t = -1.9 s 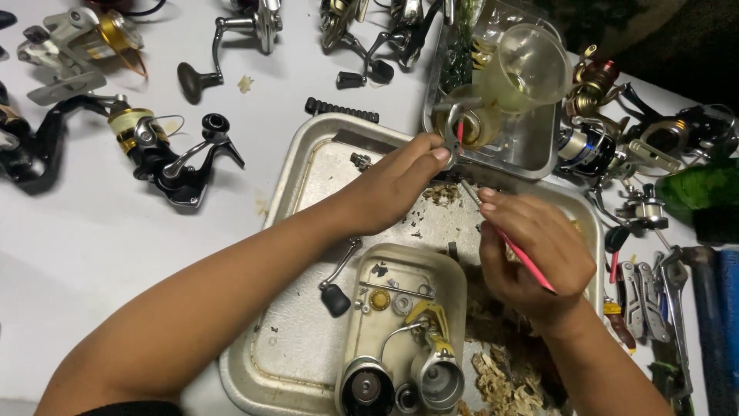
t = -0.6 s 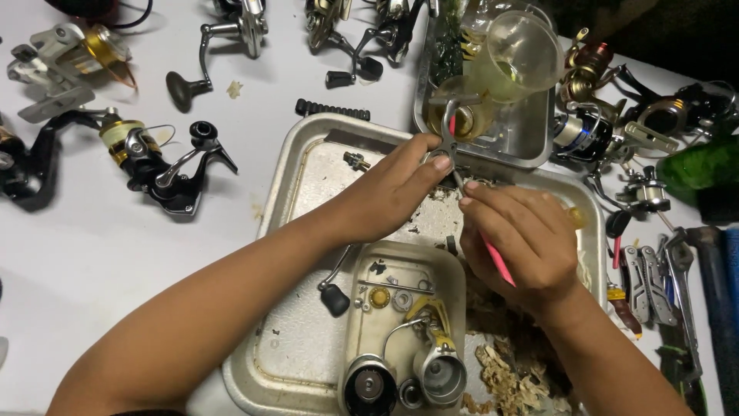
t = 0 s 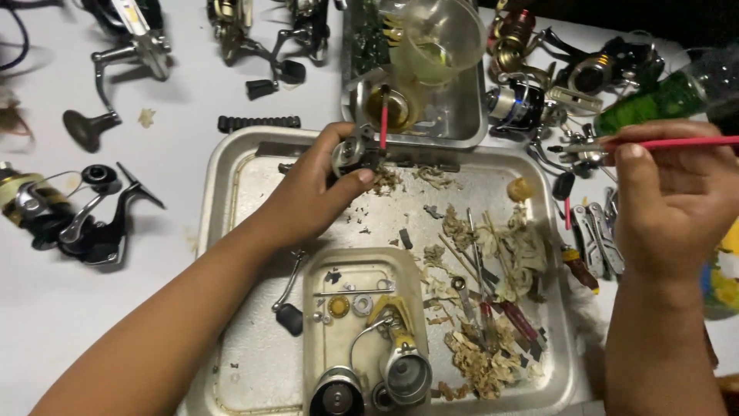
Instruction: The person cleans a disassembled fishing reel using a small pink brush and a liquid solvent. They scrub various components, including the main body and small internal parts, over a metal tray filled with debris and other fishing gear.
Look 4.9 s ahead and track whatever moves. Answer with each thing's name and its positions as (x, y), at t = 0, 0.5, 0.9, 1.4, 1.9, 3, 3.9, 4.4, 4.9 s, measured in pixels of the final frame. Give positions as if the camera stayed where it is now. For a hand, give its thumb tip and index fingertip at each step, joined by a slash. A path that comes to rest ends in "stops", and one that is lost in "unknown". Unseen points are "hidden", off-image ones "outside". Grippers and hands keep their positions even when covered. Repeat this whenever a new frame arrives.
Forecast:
pink-handled small brush: (652, 144) (570, 177) (564, 179) (575, 176) (623, 184) (455, 205) (447, 221) (487, 221) (509, 216)
silver fishing reel body: (356, 153) (365, 158) (368, 161) (384, 148) (395, 166) (395, 175) (393, 176) (392, 174) (358, 131)
left hand: (371, 173)/(371, 143) (375, 193)/(373, 149) (376, 196)/(373, 147) (392, 180)/(397, 135) (400, 209)/(406, 151) (393, 230)/(397, 146) (394, 229)/(398, 145) (394, 227)/(397, 142) (340, 131)/(358, 104)
right hand: (629, 139)/(628, 133) (557, 181)/(552, 176) (553, 181)/(546, 177) (560, 181)/(557, 174) (594, 186)/(606, 176) (422, 207)/(424, 199) (415, 216)/(419, 212) (454, 215)/(453, 212) (483, 206)/(491, 204)

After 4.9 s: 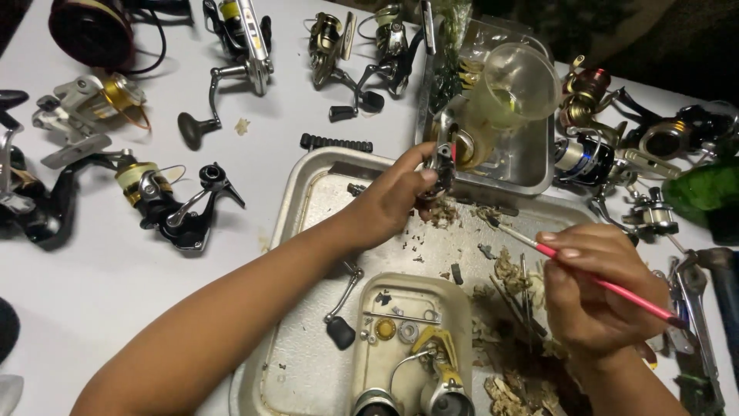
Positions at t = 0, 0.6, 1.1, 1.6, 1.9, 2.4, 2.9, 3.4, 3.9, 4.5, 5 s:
pink-handled small brush: (583, 272) (535, 270) (555, 258) (559, 254) (556, 258) (536, 261) (567, 271) (590, 233) (574, 237) (579, 225) (577, 223)
silver fishing reel body: (440, 168) (450, 169) (466, 173) (470, 175) (470, 173) (469, 168) (470, 172) (473, 194) (475, 200) stops
left hand: (431, 168)/(439, 141) (441, 193)/(437, 149) (463, 205)/(453, 153) (469, 210)/(453, 156) (469, 209)/(452, 152) (466, 208)/(450, 149) (464, 214)/(451, 147) (465, 226)/(466, 169) (467, 233)/(469, 177) stops
right hand: (555, 257)/(566, 256) (513, 253)/(517, 258) (532, 241)/(540, 239) (537, 235)/(547, 235) (536, 239)/(545, 241) (517, 243)/(522, 245) (548, 252)/(553, 255) (562, 227)/(577, 223) (543, 229)/(551, 226) (545, 220)/(552, 220) (545, 219)/(550, 216)

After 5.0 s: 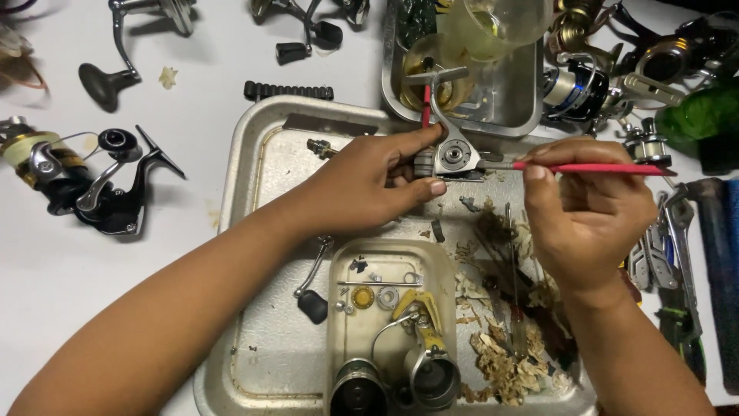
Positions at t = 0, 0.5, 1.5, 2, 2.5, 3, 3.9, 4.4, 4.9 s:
pink-handled small brush: (573, 168) (650, 167) (530, 153) (521, 158) (516, 163) (515, 166) (518, 171) outside (633, 191)
silver fishing reel body: (453, 153) (449, 148) (451, 158) (451, 161) (453, 167) (453, 171) (454, 177) (446, 164) (441, 164)
left hand: (444, 191)/(445, 127) (440, 185)/(443, 123) (438, 193)/(445, 130) (441, 198)/(448, 138) (440, 202)/(448, 143) (440, 204)/(450, 145) (437, 210)/(454, 153) (432, 199)/(438, 154) (432, 200)/(428, 156)
right hand: (535, 166)/(542, 161) (633, 162)/(653, 166) (489, 180)/(509, 154) (483, 190)/(499, 162) (481, 201)/(498, 169) (483, 201)/(496, 172) (498, 190)/(496, 173) outside (611, 192)/(616, 178)

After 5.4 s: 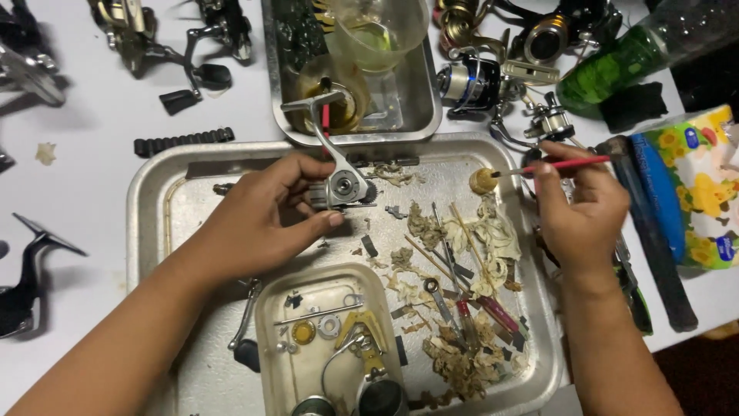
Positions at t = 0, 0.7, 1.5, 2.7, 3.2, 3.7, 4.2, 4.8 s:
pink-handled small brush: (550, 166) (464, 203) (446, 211) (509, 189) (534, 207) (519, 217) (511, 214) (509, 211)
silver fishing reel body: (344, 184) (349, 181) (348, 181) (338, 173) (193, 206) (193, 219) (197, 220) (190, 217)
left hand: (337, 221)/(332, 179) (337, 222)/(332, 181) (337, 224)/(332, 182) (328, 215)/(321, 175) (187, 255)/(171, 209) (191, 256)/(170, 223) (195, 255)/(170, 218) (192, 253)/(164, 218)
right hand: (540, 167)/(542, 151) (443, 205)/(447, 199) (424, 211)/(422, 199) (487, 188)/(493, 183) (528, 208)/(520, 192) (506, 219)/(504, 208) (509, 215)/(507, 206) (518, 210)/(512, 201)

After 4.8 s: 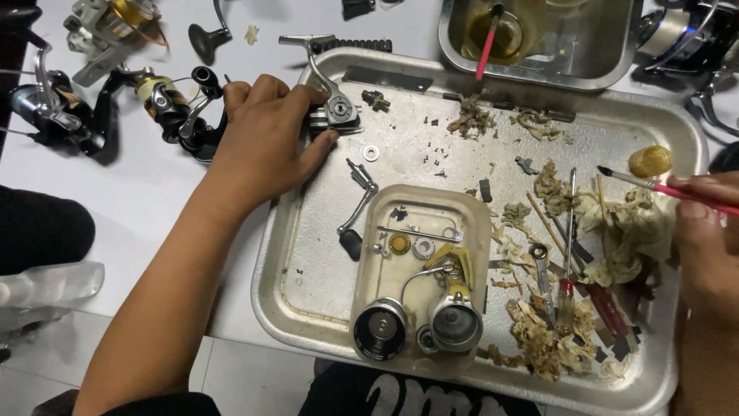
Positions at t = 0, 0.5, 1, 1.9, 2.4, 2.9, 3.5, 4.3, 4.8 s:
pink-handled small brush: (679, 193) (673, 195) (656, 206) outside outside outside outside outside outside
small dark grey reel part: (525, 165) (525, 165) (525, 165) hidden hidden (581, 118) (575, 115) (579, 115) (586, 117)
left hand: (333, 139)/(321, 102) (358, 167)/(362, 126) (386, 159)/(397, 138) (517, 160)/(527, 169) (529, 167)/(531, 161) (580, 119)/(600, 114) (570, 115)/(590, 104) (579, 113)/(596, 98) (581, 124)/(601, 104)
right hand: (694, 194)/(689, 183) (703, 209)/(688, 189) (671, 212)/(658, 197) outside outside (721, 148)/(725, 138) outside outside outside

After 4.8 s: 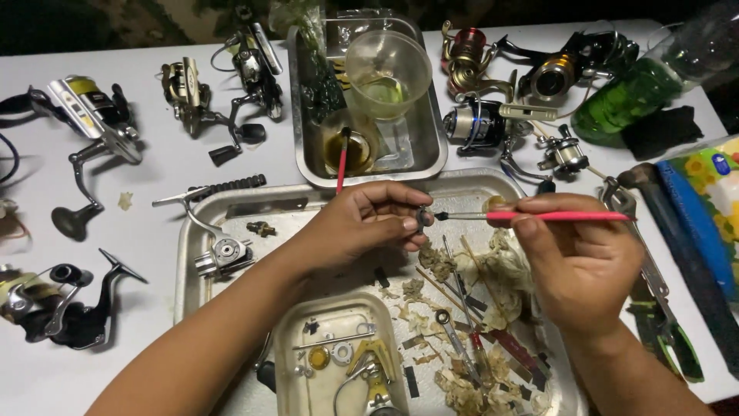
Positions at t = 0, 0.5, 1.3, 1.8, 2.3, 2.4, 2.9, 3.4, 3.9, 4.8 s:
pink-handled small brush: (531, 215) (516, 226) (511, 233) (511, 240) (507, 234) (507, 234) (505, 241) (522, 245) (513, 242) (508, 256)
small dark grey reel part: (421, 217) (423, 219) (424, 221) (425, 224) (425, 229) stops
right hand: (524, 221)/(530, 213) (504, 226)/(513, 217) (496, 232)/(505, 223) (489, 242)/(496, 233) (490, 236)/(492, 230) (490, 236)/(492, 230) (487, 243)/(492, 231) (505, 243)/(516, 235) (491, 245)/(502, 233) (487, 252)/(493, 244)

